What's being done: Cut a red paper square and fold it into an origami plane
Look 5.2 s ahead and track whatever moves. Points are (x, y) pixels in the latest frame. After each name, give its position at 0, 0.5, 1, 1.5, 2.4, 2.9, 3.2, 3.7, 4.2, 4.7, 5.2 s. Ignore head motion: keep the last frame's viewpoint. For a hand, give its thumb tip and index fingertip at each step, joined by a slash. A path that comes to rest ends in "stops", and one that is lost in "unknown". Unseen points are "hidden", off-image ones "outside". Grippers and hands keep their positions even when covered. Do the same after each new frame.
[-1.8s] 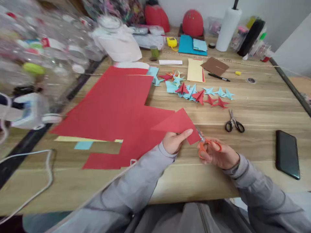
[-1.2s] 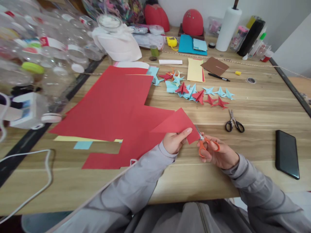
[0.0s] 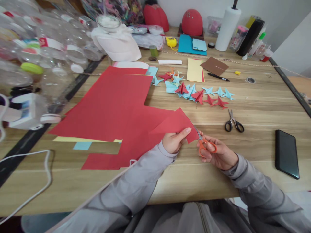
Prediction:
orange-handled scissors: (203, 140) (204, 141) (208, 138) (210, 131) (212, 130) (220, 124) (220, 124) (219, 128) (212, 138) (216, 127) (221, 123)
red paper square: (179, 122) (179, 122) (178, 122) (182, 122) (189, 120) (201, 121) (200, 123) (198, 124) (188, 117) (196, 125) (195, 128)
red paper offcut strip: (191, 135) (192, 136) (192, 135) (194, 134) (193, 131) (182, 133) (129, 143) (106, 153) stops
left hand: (193, 128)/(196, 131) (193, 129)/(197, 131) (192, 129)/(196, 132) (195, 130)/(197, 131) (195, 128)/(192, 130) (189, 138)/(178, 142) (126, 141)/(116, 152) (181, 141)/(176, 143) (189, 113)/(187, 114) (198, 123)/(196, 124) (198, 126)/(195, 128)
right hand: (207, 144)/(199, 147) (208, 144)/(200, 147) (212, 143)/(204, 144) (204, 139)/(207, 128) (205, 136)/(208, 130) (213, 126)/(215, 121) (212, 130)/(214, 122) (211, 134)/(214, 125) (204, 146)/(209, 135) (207, 130)/(213, 123) (213, 125)/(216, 121)

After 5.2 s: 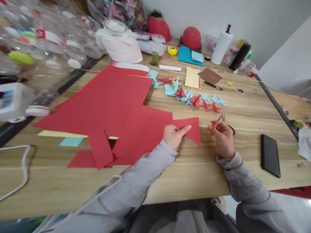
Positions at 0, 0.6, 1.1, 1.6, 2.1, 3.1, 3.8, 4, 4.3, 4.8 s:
orange-handled scissors: (215, 124) (223, 124) (236, 125) stops
red paper square: (192, 128) (190, 125) (194, 128) (196, 130) (198, 132) (200, 138) (202, 136) (198, 130) (194, 126) (194, 130)
left hand: (194, 126)/(192, 129) (193, 123)/(188, 130) (197, 128)/(192, 133) (192, 120)/(191, 128) (192, 121)/(193, 129) (193, 136)/(195, 124) (197, 139)/(200, 131) (194, 136)/(196, 126) (191, 131)/(192, 123) (181, 137)/(190, 136)
right hand: (208, 126)/(211, 123) (219, 126)/(224, 123) (233, 126)/(235, 127) (203, 132)/(203, 134) (205, 132)/(205, 137) (211, 127)/(210, 129) (212, 124)/(212, 129) (216, 124)/(215, 122) (208, 134)/(199, 130) (206, 137)/(197, 137)

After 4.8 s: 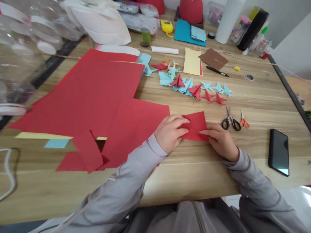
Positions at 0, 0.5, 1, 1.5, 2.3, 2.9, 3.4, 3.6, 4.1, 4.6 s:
left hand: (180, 134)/(190, 132) (184, 134)/(188, 134) (185, 126)/(181, 128) (183, 125)/(178, 123) (202, 154)/(197, 133) (201, 152)/(197, 132) stops
right hand: (209, 134)/(198, 134) (204, 139)/(199, 137) (204, 129)/(207, 133) (202, 128)/(208, 130) (202, 128)/(209, 129) (202, 127)/(208, 129) (202, 127)/(208, 129) (203, 127)/(208, 128) (203, 129)/(208, 128) (205, 128)/(210, 130)

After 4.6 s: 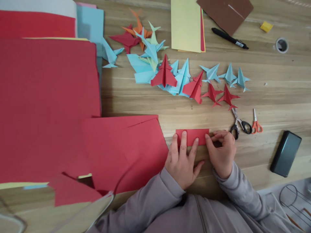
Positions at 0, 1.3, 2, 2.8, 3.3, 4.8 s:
red paper square: (192, 137) (192, 137) (193, 132) (194, 132) (194, 131) (197, 142)
left hand: (201, 160)/(197, 139) (202, 159)/(198, 138) (202, 154)/(197, 133) (198, 154)/(193, 133) (189, 150)/(184, 132) (188, 154)/(192, 148)
right hand: (208, 135)/(214, 138) (205, 137)/(203, 131) (200, 148)/(196, 142) (198, 145)/(195, 138) (211, 141)/(210, 140) (210, 141)/(202, 142)

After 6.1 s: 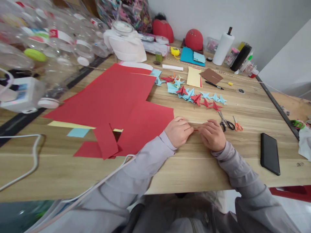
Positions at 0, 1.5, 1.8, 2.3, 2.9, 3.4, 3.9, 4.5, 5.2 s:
red paper square: (196, 129) (196, 139) (199, 136) (204, 126) (197, 121) (196, 124) (191, 122) (199, 119) (196, 127)
left hand: (192, 130)/(192, 131) (196, 131)/(196, 132) (194, 131)/(194, 136) (185, 125)/(194, 119) (192, 124)/(195, 124) (199, 132)/(195, 128) (197, 131)/(190, 132) (193, 120)/(186, 116) (195, 121)/(188, 114)
right hand: (201, 132)/(197, 132) (196, 132)/(196, 134) (201, 127)/(203, 129) (213, 118)/(214, 122) (208, 123)/(207, 121) (198, 132)/(199, 130) (209, 121)/(212, 127) (202, 127)/(203, 130) (197, 135)/(195, 131)

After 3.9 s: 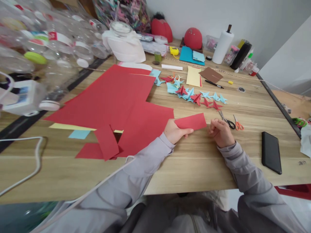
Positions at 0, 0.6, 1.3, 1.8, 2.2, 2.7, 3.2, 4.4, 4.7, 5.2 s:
red paper square: (190, 122) (198, 119) (196, 126) (196, 128) (201, 122) (202, 125) (199, 133) (194, 133) stops
left hand: (197, 130)/(190, 132) (193, 120)/(185, 116) (195, 121)/(188, 114) (192, 120)/(189, 119) (198, 128)/(196, 129) (198, 129)/(196, 132) (198, 129)/(193, 132) (200, 129)/(196, 128) stops
right hand: (209, 121)/(212, 127) (202, 126)/(203, 130) (198, 134)/(195, 131) (196, 136)/(194, 132) (200, 128)/(201, 131) (201, 129)/(206, 128) (199, 131)/(200, 129) stops

